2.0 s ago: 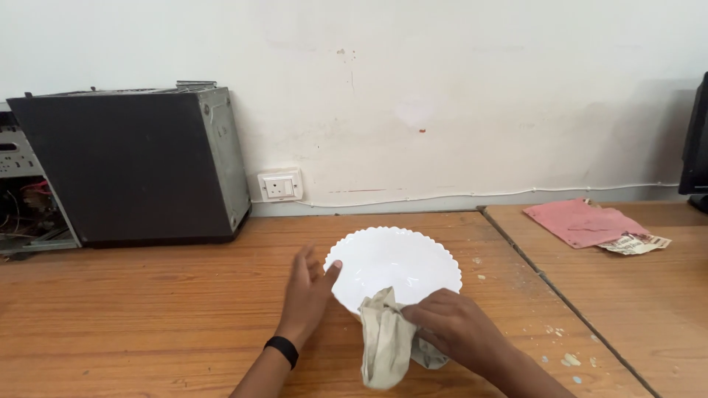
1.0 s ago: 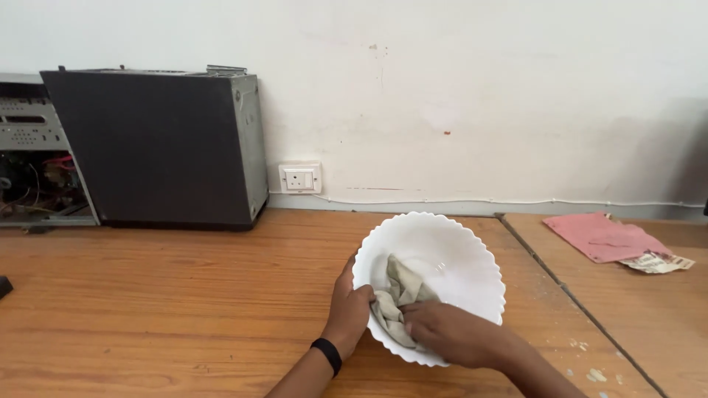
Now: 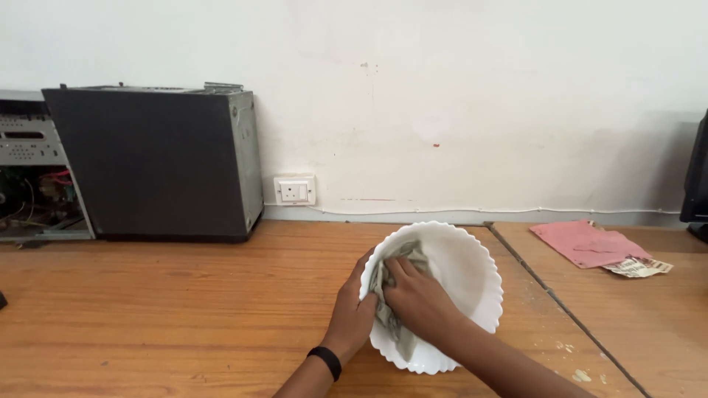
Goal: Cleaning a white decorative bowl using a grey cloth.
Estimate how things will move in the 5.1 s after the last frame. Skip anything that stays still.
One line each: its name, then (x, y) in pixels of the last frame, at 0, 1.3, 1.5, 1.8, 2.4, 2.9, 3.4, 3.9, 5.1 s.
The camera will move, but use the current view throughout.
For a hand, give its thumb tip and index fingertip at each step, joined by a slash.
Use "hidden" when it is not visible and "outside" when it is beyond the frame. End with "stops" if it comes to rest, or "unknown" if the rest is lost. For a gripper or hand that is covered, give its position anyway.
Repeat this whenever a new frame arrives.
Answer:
white floral bowl with scalloped rim: (430, 296) (418, 289) (418, 289) (421, 289) (427, 289) (430, 292) (426, 293) (433, 297) (421, 321)
grey cloth: (395, 296) (408, 341) (409, 340) (413, 339) (424, 344) (441, 329) (484, 317) (512, 302) (356, 272)
left hand: (372, 298)/(377, 249) (368, 299)/(354, 256) (367, 296)/(349, 250) (367, 296)/(354, 243) (376, 289)/(362, 247) (381, 273)/(374, 257) (358, 265)/(380, 267) (357, 262)/(379, 269) (355, 276)/(376, 279)
right hand: (396, 300)/(394, 295) (430, 373)/(417, 341) (430, 362)/(421, 343) (435, 363)/(424, 341) (446, 360)/(435, 346) (441, 343)/(438, 336) (484, 309)/(477, 332) (513, 293)/(488, 282) (361, 270)/(355, 258)

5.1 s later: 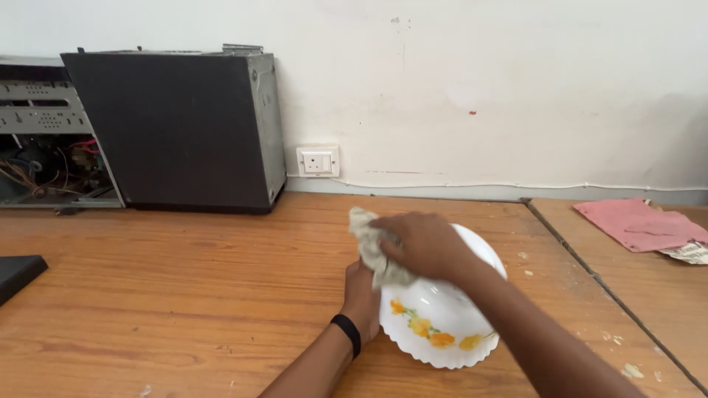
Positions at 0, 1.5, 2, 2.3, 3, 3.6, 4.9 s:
white floral bowl with scalloped rim: (442, 296) (437, 266) (438, 253) (447, 277) (425, 280) (438, 286) (462, 292)
grey cloth: (376, 245) (518, 261) (536, 257) (550, 257) (471, 322) (428, 303) (426, 301)
left hand: (375, 249)/(397, 253) (365, 233)/(389, 240) (342, 233)/(383, 231) (354, 224)/(385, 236) (374, 256)/(388, 248) (376, 251)/(398, 248) (395, 266)/(409, 242)
right hand: (381, 244)/(375, 230) (512, 240)/(486, 243) (523, 230)/(502, 232) (520, 239)/(510, 231) (475, 302)/(482, 311) (421, 297)/(406, 299) (434, 322)/(421, 306)

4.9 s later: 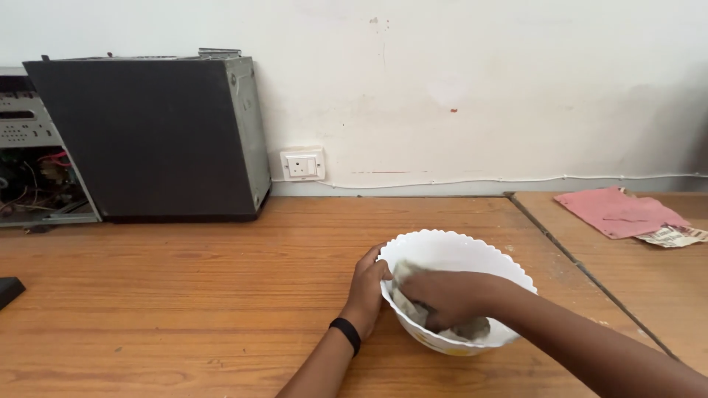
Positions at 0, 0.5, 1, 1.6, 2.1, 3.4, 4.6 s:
white floral bowl with scalloped rim: (456, 292) (454, 289) (455, 291) (451, 288) (453, 288) (441, 255) (445, 265)
grey cloth: (420, 303) (443, 253) (434, 248) (418, 249) (489, 272) (407, 255) (435, 256)
left hand: (388, 270)/(401, 244) (392, 271)/(396, 247) (394, 272)/(396, 244) (391, 271)/(391, 243) (387, 271)/(383, 239) (381, 245)/(393, 235) (389, 253)/(393, 231)
right hand: (430, 324)/(416, 308) (438, 249)/(430, 223) (427, 240)/(414, 232) (418, 245)/(397, 230) (483, 251)/(477, 235) (423, 283)/(396, 266) (455, 276)/(450, 271)

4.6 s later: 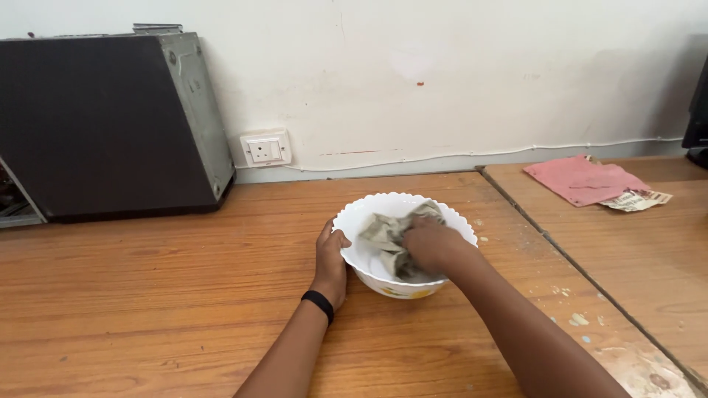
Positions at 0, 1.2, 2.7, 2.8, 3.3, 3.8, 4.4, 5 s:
white floral bowl with scalloped rim: (404, 245) (410, 237) (381, 225) (373, 223) (362, 250) (390, 237) (381, 247) (388, 252)
grey cloth: (396, 237) (404, 277) (395, 255) (397, 275) (405, 230) (458, 195) (439, 211) (444, 235)
left hand: (345, 238)/(351, 214) (345, 234)/(343, 203) (382, 266)/(350, 258) (395, 272)/(366, 265) (399, 240)/(367, 253) (324, 193)/(343, 222) (311, 213)/(332, 217) (346, 220)/(340, 219)
right hand: (416, 255)/(412, 250) (429, 286)/(405, 272) (418, 264)/(405, 258) (403, 263)/(396, 262) (408, 230)/(409, 226) (448, 188)/(435, 184) (435, 210)/(423, 212) (441, 219)/(443, 223)

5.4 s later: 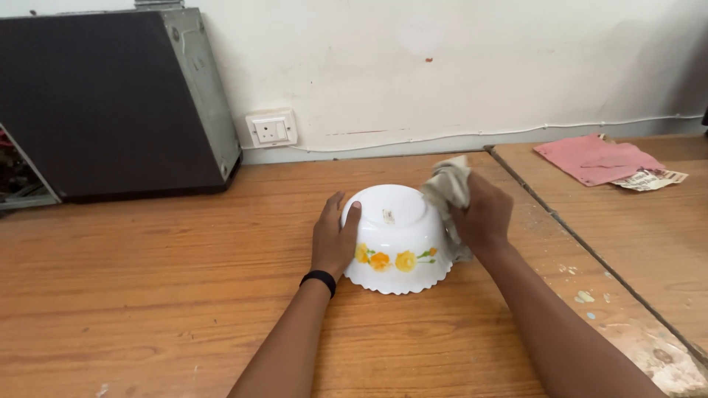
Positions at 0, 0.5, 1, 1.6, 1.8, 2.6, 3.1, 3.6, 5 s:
grey cloth: (447, 197) (381, 214) (372, 215) (418, 190) (384, 203) (441, 190) (417, 189) (387, 197) (385, 189)
left hand: (355, 203)/(344, 197) (350, 205)/(351, 198) (349, 210)/(351, 198) (351, 204)/(350, 196) (352, 206)/(351, 197) (372, 212)/(355, 198) (370, 211)/(362, 193) (380, 212)/(366, 196) (385, 213)/(365, 182)
right hand: (447, 190)/(454, 181) (389, 228)/(381, 201) (377, 218)/(372, 200) (430, 187)/(428, 187) (387, 205)/(391, 190) (452, 192)/(449, 191) (428, 190)/(418, 198) (390, 208)/(393, 193) (389, 203)/(387, 191)

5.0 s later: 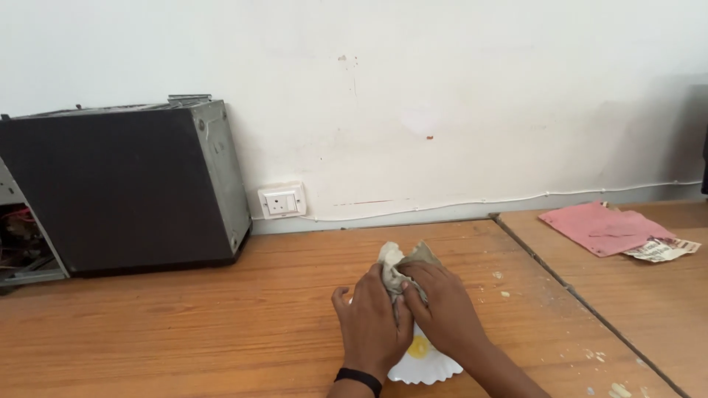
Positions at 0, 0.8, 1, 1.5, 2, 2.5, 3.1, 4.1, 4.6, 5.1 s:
white floral bowl with scalloped rim: (412, 329) (406, 328) (400, 326) (397, 323) (409, 328) (414, 322) (409, 314) (416, 317) (406, 318) (406, 323)
grey cloth: (400, 270) (429, 264) (407, 265) (404, 272) (434, 264) (449, 266) (416, 273) (443, 260) (411, 268) (450, 281)
left hand: (401, 296)/(379, 263) (428, 323)/(410, 294) (423, 315)/(408, 288) (413, 303)/(383, 281) (422, 319)/(406, 289) (419, 338)/(397, 283) (424, 339)/(382, 276) (442, 334)/(374, 266) (422, 326)/(369, 274) (404, 342)/(374, 282)
right hand: (405, 286)/(402, 271) (440, 267)/(438, 262) (420, 281)/(416, 264) (417, 282)/(413, 265) (449, 270)/(446, 260) (461, 269)/(460, 263) (434, 275)/(427, 263) (462, 271)/(455, 259) (425, 280)/(419, 261) (458, 277)/(440, 287)

